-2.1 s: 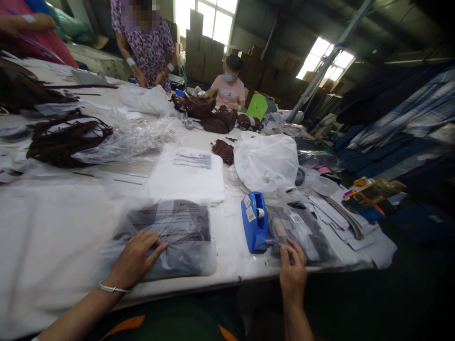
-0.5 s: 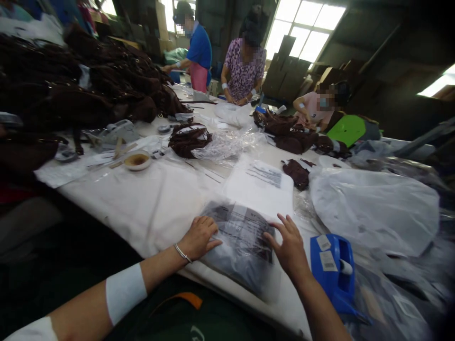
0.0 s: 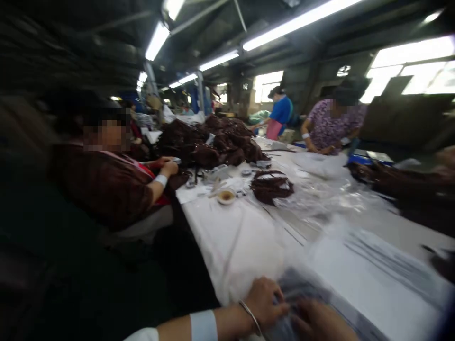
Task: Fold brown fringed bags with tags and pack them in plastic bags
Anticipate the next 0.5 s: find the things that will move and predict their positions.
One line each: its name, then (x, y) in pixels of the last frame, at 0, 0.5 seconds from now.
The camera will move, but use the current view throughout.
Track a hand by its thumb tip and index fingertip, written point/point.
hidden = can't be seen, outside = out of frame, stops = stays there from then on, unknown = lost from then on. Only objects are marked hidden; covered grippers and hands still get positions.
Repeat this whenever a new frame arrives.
dark bag packed in clear plastic: (313, 305) (300, 294)

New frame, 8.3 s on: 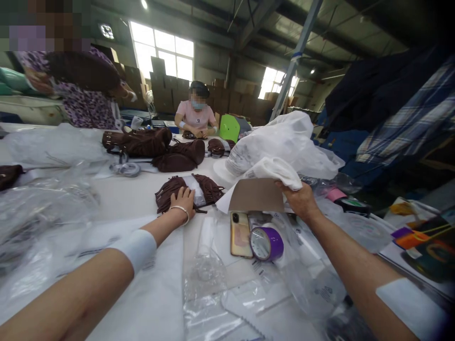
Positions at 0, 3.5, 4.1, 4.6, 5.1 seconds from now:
white plastic bag bundle with cardboard: (277, 159) (230, 224) stops

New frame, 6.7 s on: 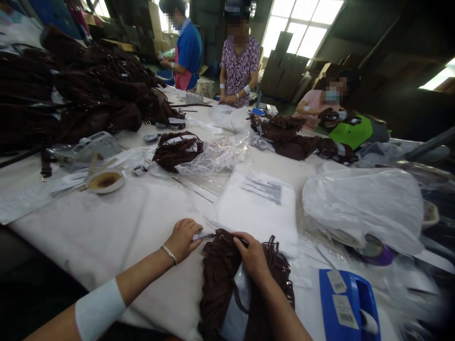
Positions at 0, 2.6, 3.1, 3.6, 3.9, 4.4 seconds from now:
brown hang tag with string: hidden hidden hidden (181, 212) (160, 232) (148, 240)
brown hang tag with string: hidden hidden hidden (204, 203) (191, 224) hidden
left hand: (200, 239)/(204, 231) (228, 148)/(226, 146) (216, 144)/(214, 146) (183, 195)/(180, 199) (167, 214)/(163, 216) (152, 222)/(153, 225)

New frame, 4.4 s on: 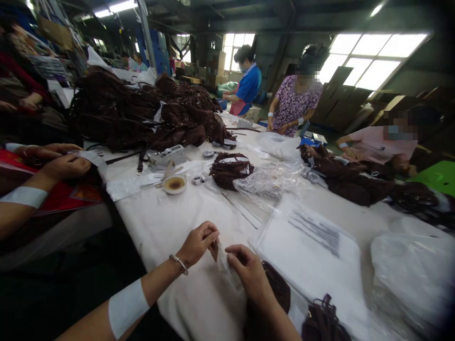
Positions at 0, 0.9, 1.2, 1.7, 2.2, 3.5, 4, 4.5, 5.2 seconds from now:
brown hang tag with string: (215, 250) (244, 305) (262, 296) (251, 286) (211, 294) hidden hidden hidden hidden
brown hang tag with string: hidden hidden hidden hidden (240, 291) (297, 338) (297, 332) (297, 326) (332, 339)
left hand: (220, 234)/(217, 236) (251, 327)/(251, 308) (236, 285)/(233, 287) (233, 238)/(233, 239) (227, 261)/(236, 272) unknown
right hand: (231, 255)/(226, 253) (286, 340)/(276, 326) (297, 301)/(284, 298) (262, 255)/(258, 262) (267, 262)/(261, 270) (312, 301)/(293, 305) unknown

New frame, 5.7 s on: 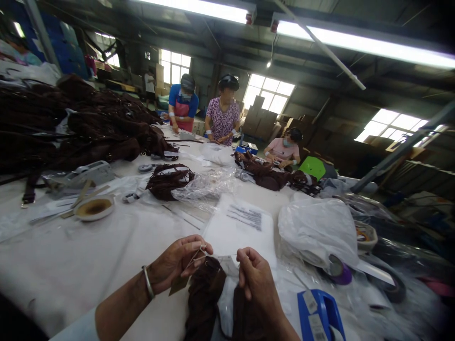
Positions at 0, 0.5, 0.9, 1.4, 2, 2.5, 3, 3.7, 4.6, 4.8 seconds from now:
brown fringed bag with white wrap: (226, 303) (226, 303) (226, 303) (226, 303) (226, 303) (226, 303) (228, 318) (242, 323) (239, 333) (232, 333)
brown hang tag with string: (179, 282) (177, 267) (176, 258) (164, 229) stops
brown hang tag with string: (227, 265) (234, 267) (240, 268) (207, 277) (186, 315) (178, 300) (172, 289) (195, 291) (193, 293) (186, 294)
left hand: (203, 246)/(206, 253) (218, 262)/(204, 275) (179, 240)/(172, 250) (195, 282)/(214, 252) (181, 335)/(198, 309) outside (175, 282)/(169, 283) (202, 288)/(197, 289) (200, 294)/(195, 296) (191, 289)/(187, 292)
right hand: (238, 253)/(237, 266) (226, 267)/(231, 277) (243, 256)/(237, 251) (204, 284)/(197, 284) (190, 323)/(196, 335) (184, 334)/outside (273, 289)/(274, 286) (277, 299)/(275, 284) (278, 297)/(273, 285) (270, 300)/(271, 289)

